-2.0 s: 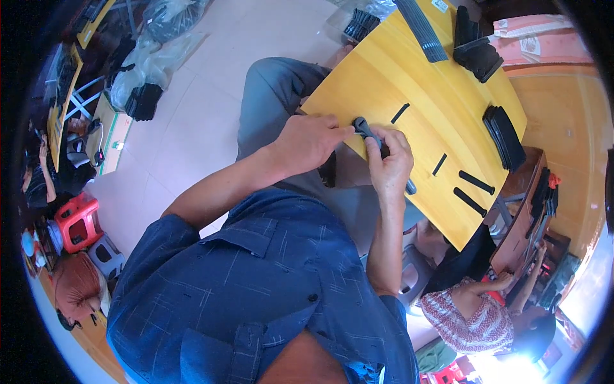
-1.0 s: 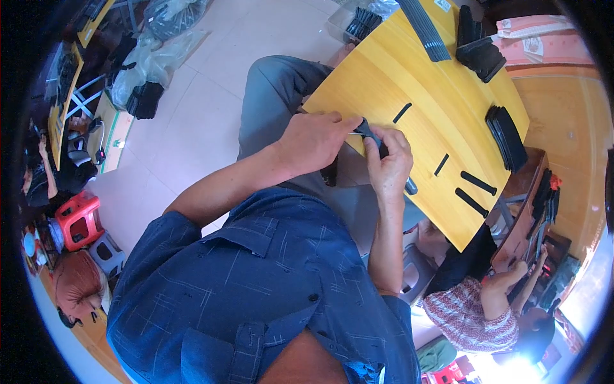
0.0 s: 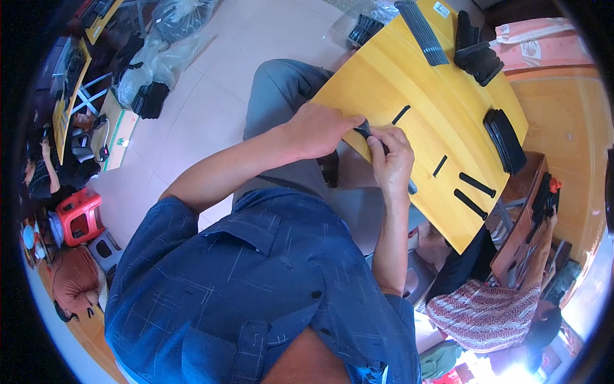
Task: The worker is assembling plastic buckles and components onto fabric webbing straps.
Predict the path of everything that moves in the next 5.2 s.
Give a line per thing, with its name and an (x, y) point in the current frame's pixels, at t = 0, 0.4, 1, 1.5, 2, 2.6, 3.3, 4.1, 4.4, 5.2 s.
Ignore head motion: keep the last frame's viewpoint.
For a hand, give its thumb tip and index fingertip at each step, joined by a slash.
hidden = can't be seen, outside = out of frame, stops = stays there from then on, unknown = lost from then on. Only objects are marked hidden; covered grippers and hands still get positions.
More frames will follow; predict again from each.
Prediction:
gray strap with white logo: (380, 144) (379, 143) (376, 138) (388, 144) (378, 158) (376, 185) (335, 84) (373, 138) (390, 147) (377, 136)
small yellow-handled screwdriver: (344, 137) (341, 138) (349, 130) (358, 122) (362, 128) (367, 125) (254, 75) (347, 99) (373, 109) (365, 132)
short black strap: hidden hidden hidden hidden hidden hidden (481, 228) (458, 221) stops
left hand: (336, 132)/(355, 122) (342, 120)/(359, 119) (346, 121)/(364, 118) (376, 134)/(354, 143) (381, 136)/(368, 150) (377, 137)/(364, 156) (260, 53)/(263, 79) (345, 95)/(335, 114) (384, 117)/(370, 135) (348, 136)/(356, 130)
right hand: (372, 139)/(373, 133) (372, 138)/(374, 129) (368, 124)/(369, 122) (376, 130)/(378, 131) (389, 135)/(384, 137) (371, 150)/(372, 161) (506, 256)/(494, 258) (479, 230)/(485, 235) (404, 158)/(414, 149) (382, 141)/(383, 138)

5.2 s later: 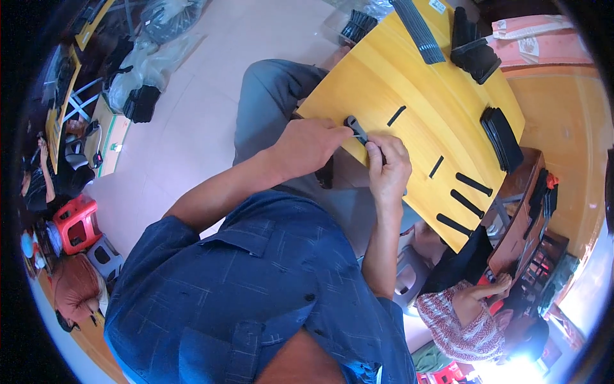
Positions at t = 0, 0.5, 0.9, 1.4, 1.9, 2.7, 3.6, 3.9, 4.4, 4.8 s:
small yellow-handled screwdriver: (353, 135) (354, 137) (354, 138) (355, 139) (351, 139) (350, 134) (333, 140) (333, 140) hidden hidden
left hand: (336, 140)/(344, 133) (340, 143)/(348, 137) (340, 145)/(348, 138) (340, 144)/(349, 138) (343, 142)/(352, 123) (338, 137)/(340, 120) (329, 125)/(344, 116) stops
right hand: (371, 144)/(372, 140) (371, 144)/(372, 139) (370, 144)/(372, 140) (371, 144)/(372, 140) (369, 145)/(371, 142) (367, 146)/(368, 143) (361, 134)/(366, 128) (353, 128)/(358, 123) stops

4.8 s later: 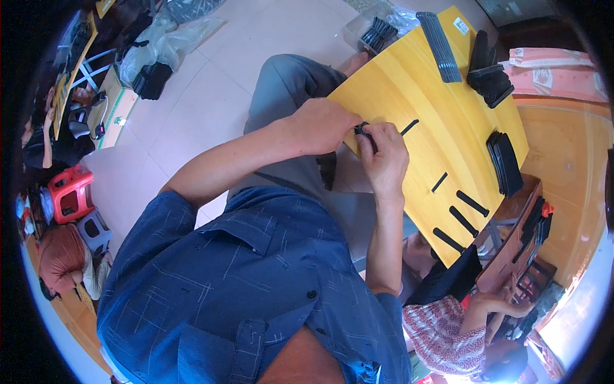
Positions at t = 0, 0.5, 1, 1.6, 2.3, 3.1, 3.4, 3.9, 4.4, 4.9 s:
gray strap with white logo: (372, 143) (375, 145) (381, 141) (380, 170) (375, 189) (339, 105) (345, 126) (381, 153) stops
small yellow-handled screwdriver: hidden hidden hidden (368, 140) (370, 143) (272, 86) (286, 95) (328, 111) (362, 126) (366, 142)
long black strap: hidden hidden hidden hidden hidden (488, 183) (473, 159) stops
left hand: (346, 129)/(357, 121) (341, 127)/(344, 122) (346, 124)/(347, 121) (385, 155)/(367, 152) (386, 154)/(367, 168) (282, 58)/(280, 85) (298, 77)/(294, 102) (367, 118)/(355, 136) (366, 128)/(361, 129) (352, 146)/(354, 143)
right hand: (362, 135)/(368, 131) (362, 135)/(367, 130) (366, 130)/(369, 130) (382, 146)/(383, 145) (387, 153)/(386, 156) (508, 206)/(505, 204) (498, 177)/(491, 175) (465, 168)/(473, 161) (386, 154)/(389, 145) (383, 152)/(385, 145)

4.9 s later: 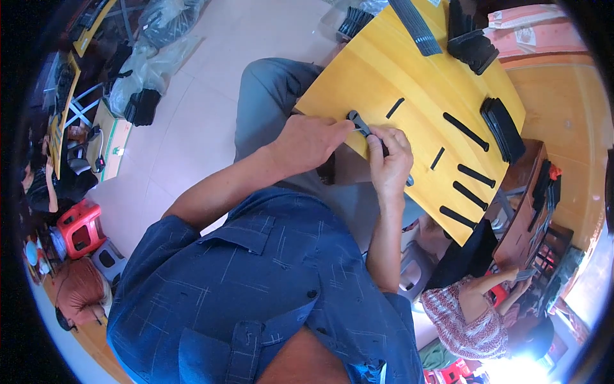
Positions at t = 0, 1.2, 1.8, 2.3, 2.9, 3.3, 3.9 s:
small yellow-handled screwdriver: (353, 130) (359, 135) (360, 135) (362, 135) (363, 136) (366, 130) hidden
left hand: (339, 137)/(341, 133) (343, 141)/(351, 133) (345, 140)/(353, 135) (347, 141)/(348, 139) (350, 140)/(347, 139) (351, 138)/(350, 135) (344, 120)/(341, 118)

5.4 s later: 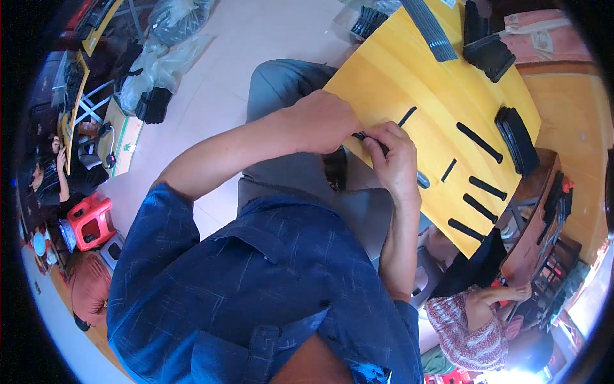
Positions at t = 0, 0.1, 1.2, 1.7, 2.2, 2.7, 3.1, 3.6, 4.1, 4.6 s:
small yellow-handled screwdriver: (356, 135) (357, 134) (349, 126) (334, 138) (330, 139) (330, 138) (332, 138) (333, 139) (348, 126) (348, 126)
left hand: (340, 135)/(346, 130) (343, 135)/(349, 131) (337, 125)/(358, 127) (336, 127)/(354, 129) (329, 124)/(351, 121) (333, 123)/(354, 122) (331, 125)/(354, 122) (340, 126)/(345, 124) stops
right hand: (368, 142)/(369, 135) (368, 142)/(368, 135) (370, 138)/(370, 132) (365, 134)/(366, 132) stops

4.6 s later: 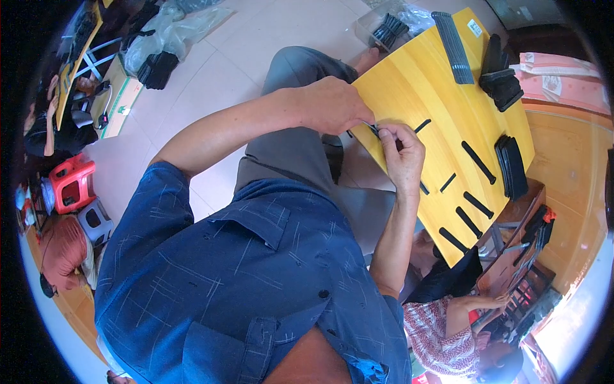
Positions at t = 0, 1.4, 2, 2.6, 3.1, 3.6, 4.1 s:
gray strap with white logo: (398, 146) (397, 147) (396, 148) (394, 149) (394, 154) (382, 141) (387, 146)
small yellow-handled screwdriver: (366, 124) (367, 125) (366, 125) (371, 128) (366, 109) (359, 126) (358, 119)
left hand: (359, 122)/(366, 122) (356, 123)/(373, 126) (355, 122)/(373, 126) (353, 124)/(361, 125) (362, 111)/(370, 106) (369, 138)/(363, 136) (367, 134)/(367, 137)

